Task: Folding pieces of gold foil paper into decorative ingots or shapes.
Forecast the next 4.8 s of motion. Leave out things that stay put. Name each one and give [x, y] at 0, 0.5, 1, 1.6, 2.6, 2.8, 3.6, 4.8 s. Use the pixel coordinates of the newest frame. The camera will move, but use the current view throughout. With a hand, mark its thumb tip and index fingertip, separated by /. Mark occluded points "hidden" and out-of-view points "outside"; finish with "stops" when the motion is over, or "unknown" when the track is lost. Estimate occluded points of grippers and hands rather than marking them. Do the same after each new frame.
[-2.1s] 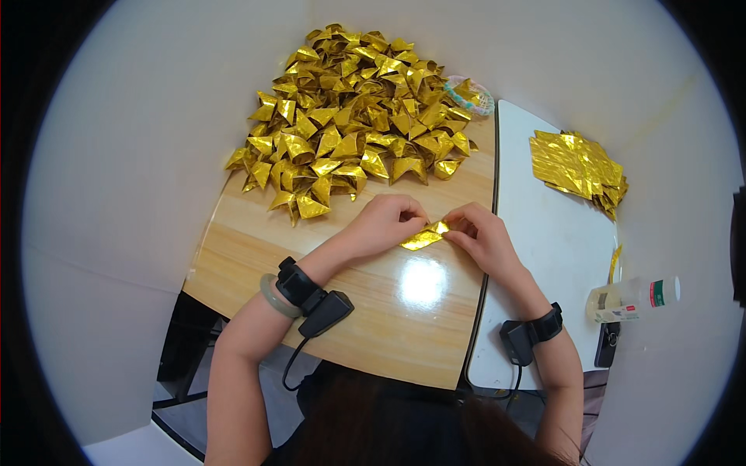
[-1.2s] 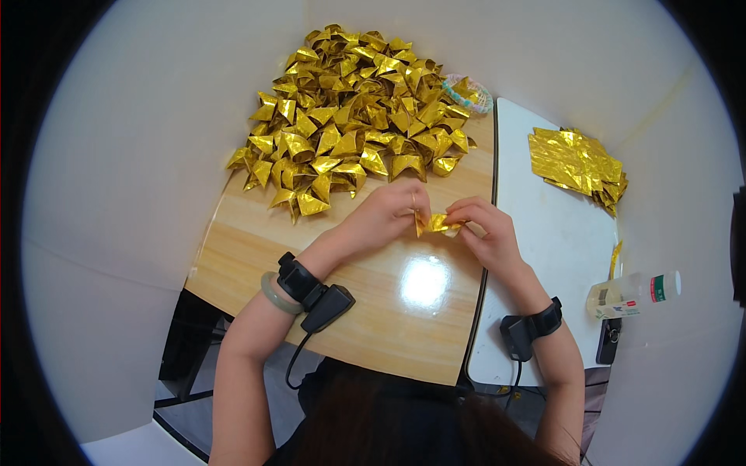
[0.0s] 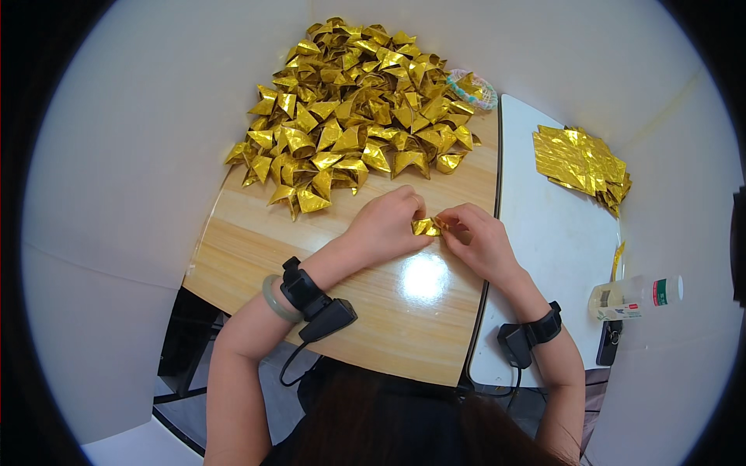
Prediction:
small gold foil paper ingot: [428, 227] [428, 225] [440, 224] [442, 217] [451, 225] [452, 222] [435, 228] [423, 245]
left hand: [421, 230]/[418, 218] [423, 227]/[419, 217] [431, 240]/[436, 221] [433, 215]/[436, 213] [439, 227]/[441, 223] [431, 220]/[438, 219] [435, 221]/[432, 213] [410, 248]/[418, 232]
right hand: [448, 233]/[444, 221] [450, 239]/[443, 226] [442, 235]/[445, 224] [455, 215]/[449, 195] [462, 216]/[444, 222] [466, 211]/[450, 217] [451, 223]/[442, 224] [437, 262]/[434, 244]

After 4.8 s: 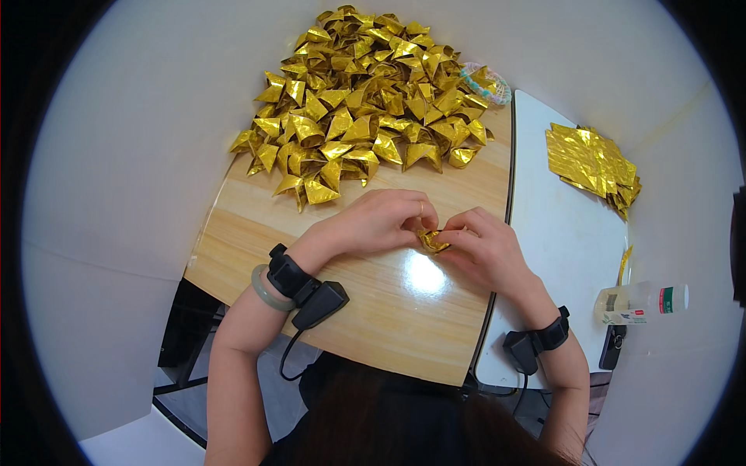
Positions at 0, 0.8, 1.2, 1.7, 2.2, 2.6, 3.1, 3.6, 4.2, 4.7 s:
small gold foil paper ingot: [432, 240] [448, 216] [454, 226] [454, 226] [447, 235] [448, 237] [447, 239] [405, 113] hidden hidden
gold foil paper sheet: hidden hidden hidden hidden hidden hidden hidden [585, 156] [581, 159] [476, 219]
left hand: [419, 243]/[428, 227] [427, 199]/[437, 210] [435, 217]/[444, 222] [432, 211]/[456, 219] [428, 242]/[440, 223] [429, 243]/[435, 235] [426, 242]/[432, 234] [399, 171]/[408, 146] [434, 243]/[448, 222] [442, 218]/[441, 167]
right hand: [446, 258]/[444, 240] [457, 233]/[474, 220] [453, 241]/[461, 208] [456, 240]/[459, 208] [456, 248]/[461, 222] [464, 251]/[468, 237] [467, 250]/[467, 239] [516, 185]/[543, 152] [572, 183]/[575, 184] [509, 200]/[487, 200]

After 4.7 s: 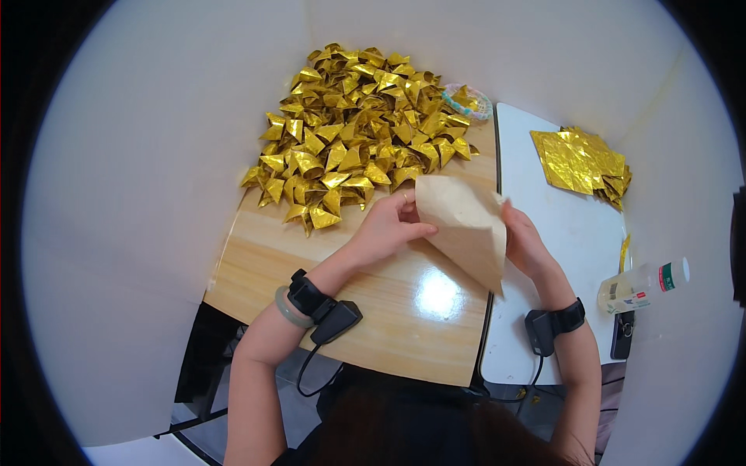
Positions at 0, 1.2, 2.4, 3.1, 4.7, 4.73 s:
gold foil paper sheet: [464, 227] [439, 268] [431, 229] [429, 233] [429, 248] [429, 250]
left hand: [435, 232]/[431, 186] [414, 268]/[428, 233] [426, 256]/[433, 249] [424, 252]/[416, 237] [408, 246]/[405, 210] [407, 245]/[403, 209]
right hand: [496, 207]/[476, 210] [468, 283]/[459, 241] [464, 268]/[456, 241] [457, 249]/[453, 237] [467, 259]/[469, 248] [467, 259]/[469, 248]

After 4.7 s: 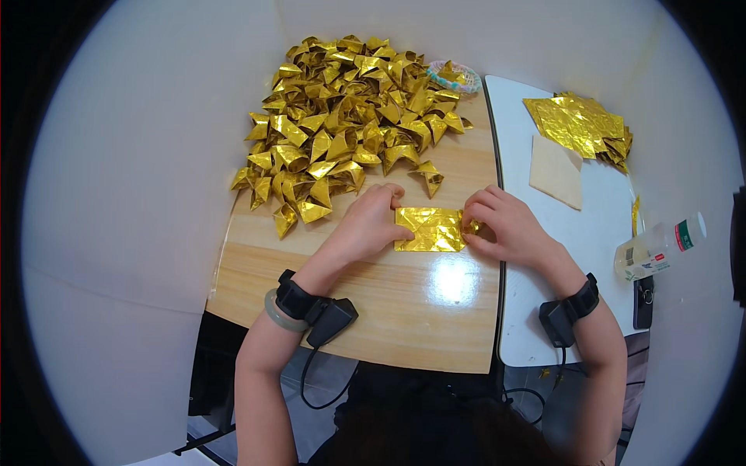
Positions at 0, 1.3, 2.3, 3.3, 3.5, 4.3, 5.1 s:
gold foil paper sheet: [430, 230] [447, 217] [447, 241] [457, 227] [455, 227] [430, 226] [438, 260]
left hand: [409, 229]/[400, 192] [417, 218]/[419, 204] [430, 273]/[423, 240] [426, 233]/[451, 221] [426, 229]/[452, 215] [422, 213]/[422, 209] [438, 237]/[454, 208]
right hand: [473, 237]/[474, 225] [476, 223]/[475, 210] [476, 248]/[479, 226] [475, 222]/[481, 202] [471, 218]/[474, 197] [465, 231]/[464, 222] [451, 215]/[460, 200]

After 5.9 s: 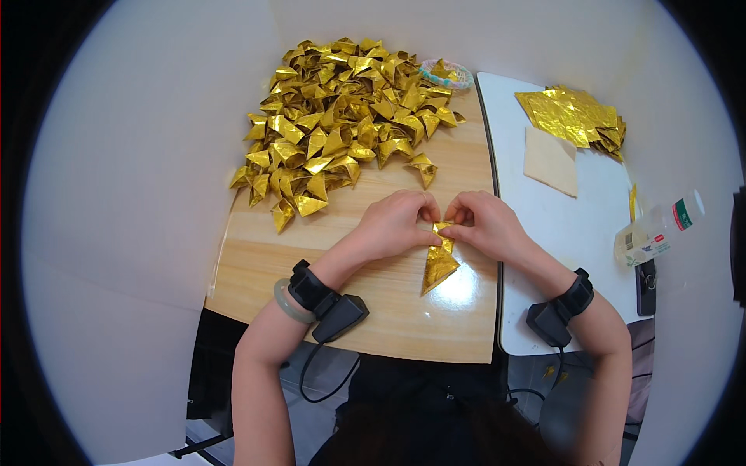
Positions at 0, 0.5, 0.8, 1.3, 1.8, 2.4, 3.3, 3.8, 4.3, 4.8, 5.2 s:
gold foil paper sheet: [439, 256] [441, 238] [441, 212] [447, 213] [437, 219] [435, 221] [439, 205] [443, 198] [449, 196] [445, 203] [449, 210]
left hand: [434, 246]/[432, 222] [432, 230]/[431, 212] [415, 213]/[424, 208] [424, 232]/[423, 222] [430, 232]/[424, 214] [433, 234]/[431, 206] [431, 200]/[428, 189] [435, 195]/[433, 189] [432, 187]/[440, 180] [429, 183]/[439, 176] [430, 195]/[434, 182]
right hand: [447, 233]/[455, 220] [443, 221]/[447, 199] [471, 211]/[463, 200] [466, 202]/[469, 187] [461, 215]/[454, 196] [456, 225]/[450, 214] [448, 193]/[455, 214] [456, 184]/[455, 199] [461, 184]/[437, 187] [464, 180]/[450, 184] [448, 195]/[450, 187]

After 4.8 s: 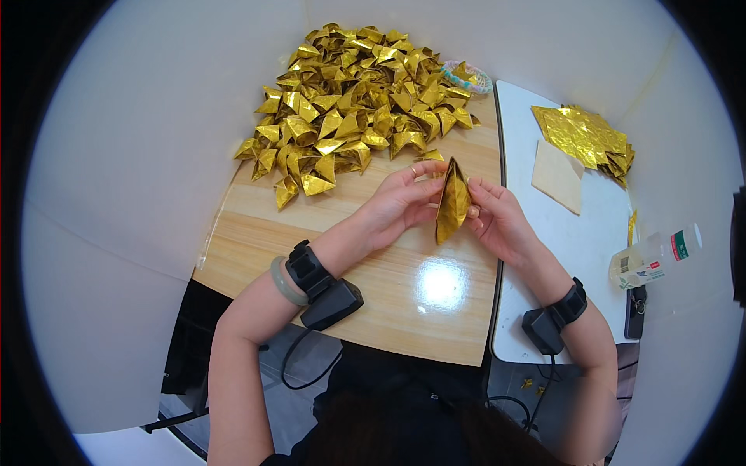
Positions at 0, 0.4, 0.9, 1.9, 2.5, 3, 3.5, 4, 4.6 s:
gold foil paper sheet: [452, 202] [454, 209] [445, 188] [450, 204] [450, 201] [447, 202] [455, 199] [457, 201] [446, 205]
left hand: [439, 179]/[449, 174] [438, 192]/[442, 180] [430, 184]/[429, 171] [435, 206]/[457, 176] [447, 203]/[458, 175] [441, 190]/[443, 184] [444, 197]/[443, 191] [442, 193]/[449, 187] [450, 187]/[448, 179]
right hand: [474, 181]/[459, 184] [456, 194]/[457, 187] [461, 194]/[458, 177] [458, 200]/[459, 195] [460, 197]/[465, 175] [461, 196]/[460, 185] [476, 181]/[456, 179] [468, 194]/[451, 195] [469, 194]/[459, 199]

